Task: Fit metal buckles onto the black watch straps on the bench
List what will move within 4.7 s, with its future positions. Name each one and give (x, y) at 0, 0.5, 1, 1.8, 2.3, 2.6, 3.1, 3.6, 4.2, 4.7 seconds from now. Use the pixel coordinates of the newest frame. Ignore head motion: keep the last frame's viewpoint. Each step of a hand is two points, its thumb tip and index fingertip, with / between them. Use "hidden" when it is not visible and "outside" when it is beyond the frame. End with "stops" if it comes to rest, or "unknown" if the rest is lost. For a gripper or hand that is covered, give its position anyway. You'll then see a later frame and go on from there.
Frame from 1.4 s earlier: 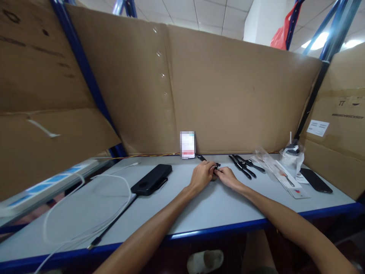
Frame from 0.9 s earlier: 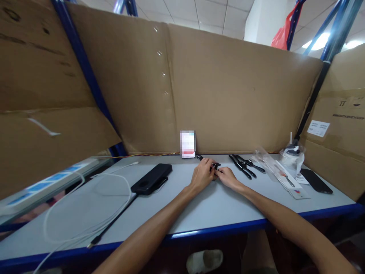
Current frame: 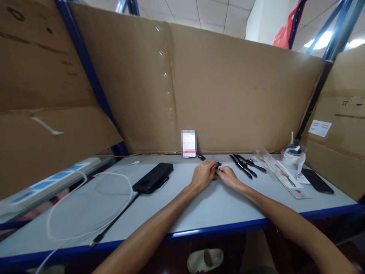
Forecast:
left hand: (214, 166)/(217, 167) (217, 166)/(211, 170) (211, 164)/(214, 163) (216, 165)/(212, 166) (215, 164)/(212, 167) (214, 167)/(213, 167) (212, 165)/(212, 167) (216, 165)/(212, 167) (215, 167)/(213, 168) (207, 158)/(208, 157)

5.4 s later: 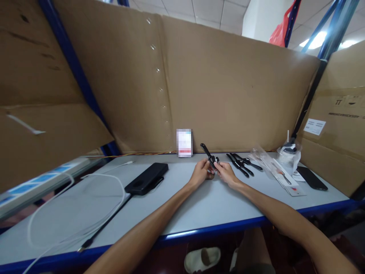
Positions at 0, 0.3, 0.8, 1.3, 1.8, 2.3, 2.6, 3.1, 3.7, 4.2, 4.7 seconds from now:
black strap-shaped tool with two handles: (213, 160) (213, 159) (209, 165) (209, 166) (210, 166) (210, 167) (210, 166) (210, 165) (215, 160) stops
right hand: (213, 161)/(216, 170) (213, 161)/(216, 170) (211, 165)/(213, 173) (210, 166)/(211, 175) (210, 168)/(210, 174) (214, 164)/(214, 173) (213, 164)/(214, 174) (214, 164)/(215, 174) (217, 159)/(218, 169) stops

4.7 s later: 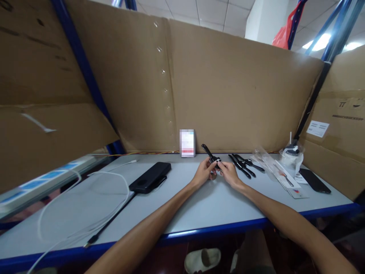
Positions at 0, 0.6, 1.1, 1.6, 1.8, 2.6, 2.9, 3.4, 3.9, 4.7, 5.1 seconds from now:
black strap-shaped tool with two handles: (215, 161) (215, 163) (216, 163) (234, 157) (233, 161) (231, 166) stops
black strap-shaped tool with two handles: (239, 166) (239, 166) (239, 166) (239, 166) (239, 166) (239, 166) (239, 166) (238, 164) (238, 145) (238, 142) (240, 142)
flat silver metal plate: (212, 177) (212, 177) (212, 177) (212, 177) (212, 177) (212, 177) (212, 177) (212, 177) (212, 176) (212, 176) (209, 170)
left hand: (219, 162)/(215, 163) (218, 160)/(215, 165) (218, 161)/(215, 166) (205, 154)/(204, 161) (201, 156)/(201, 160) (203, 158)/(203, 161) (203, 158)/(203, 162) (204, 162)/(205, 165) (211, 180)/(211, 174) (211, 176)/(211, 176) (210, 167)/(209, 168)
right hand: (218, 161)/(219, 171) (217, 163)/(220, 173) (216, 165)/(219, 174) (233, 162)/(235, 164) (237, 169)/(236, 166) (254, 158)/(254, 159) (243, 173)/(244, 173) (242, 168)/(241, 168) (239, 150)/(238, 155) (237, 149)/(234, 154) (239, 149)/(235, 152)

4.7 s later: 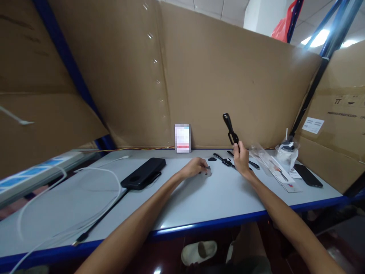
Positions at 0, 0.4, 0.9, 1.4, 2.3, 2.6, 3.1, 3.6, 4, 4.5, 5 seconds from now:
black strap-shaped tool with two handles: (233, 137) (236, 138) (229, 142) (224, 148) (224, 144) (223, 144) (225, 142) (244, 131) (260, 131) (236, 141) (221, 150)
flat silver metal plate: (207, 171) (204, 166) (202, 162) (205, 155) (207, 156) stops
left hand: (207, 171)/(207, 171) (205, 163)/(205, 164) (209, 157)/(204, 160) (205, 157)/(201, 155) (205, 156)/(204, 157) (204, 157)/(203, 157) (204, 158)/(203, 158) (204, 157)/(203, 158) (204, 158)/(203, 158) (204, 158)/(203, 158) (208, 157)/(204, 159)
right hand: (233, 145)/(230, 150) (235, 145)/(231, 148) (233, 147)/(230, 152) (228, 151)/(225, 157) (226, 149)/(224, 156) (227, 148)/(226, 156) (228, 148)/(226, 155) (247, 137)/(244, 145) (259, 137)/(253, 141) (240, 143)/(239, 150) (224, 151)/(225, 161)

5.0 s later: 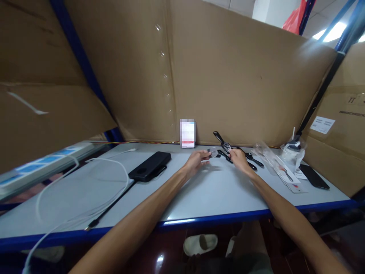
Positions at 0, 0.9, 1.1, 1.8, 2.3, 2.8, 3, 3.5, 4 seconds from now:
black strap-shaped tool with two handles: (226, 147) (217, 155) (216, 155) (214, 158) (235, 144) (229, 145) (229, 146) (230, 148) (226, 149)
flat silver metal plate: (213, 153) (215, 155) (215, 154) (214, 157) (236, 142) (230, 144) (229, 144) (230, 147) (226, 148)
small black cap plate: (217, 156) (217, 156) (217, 156) (217, 156) (217, 156) (218, 156) (215, 159) (214, 166) (214, 166)
left hand: (213, 153)/(209, 155) (216, 157)/(213, 159) (218, 154)/(214, 158) (219, 152)/(213, 160) (204, 153)/(205, 154) (213, 163)/(216, 157) (213, 164)/(216, 158) (211, 167)/(214, 165) (211, 168)/(213, 165)
right hand: (229, 148)/(229, 158) (218, 154)/(220, 164) (217, 155)/(219, 165) (216, 157)/(217, 167) (235, 142)/(235, 151) (230, 145)/(230, 154) (230, 145)/(229, 155) (233, 148)/(232, 157) (229, 150)/(228, 159)

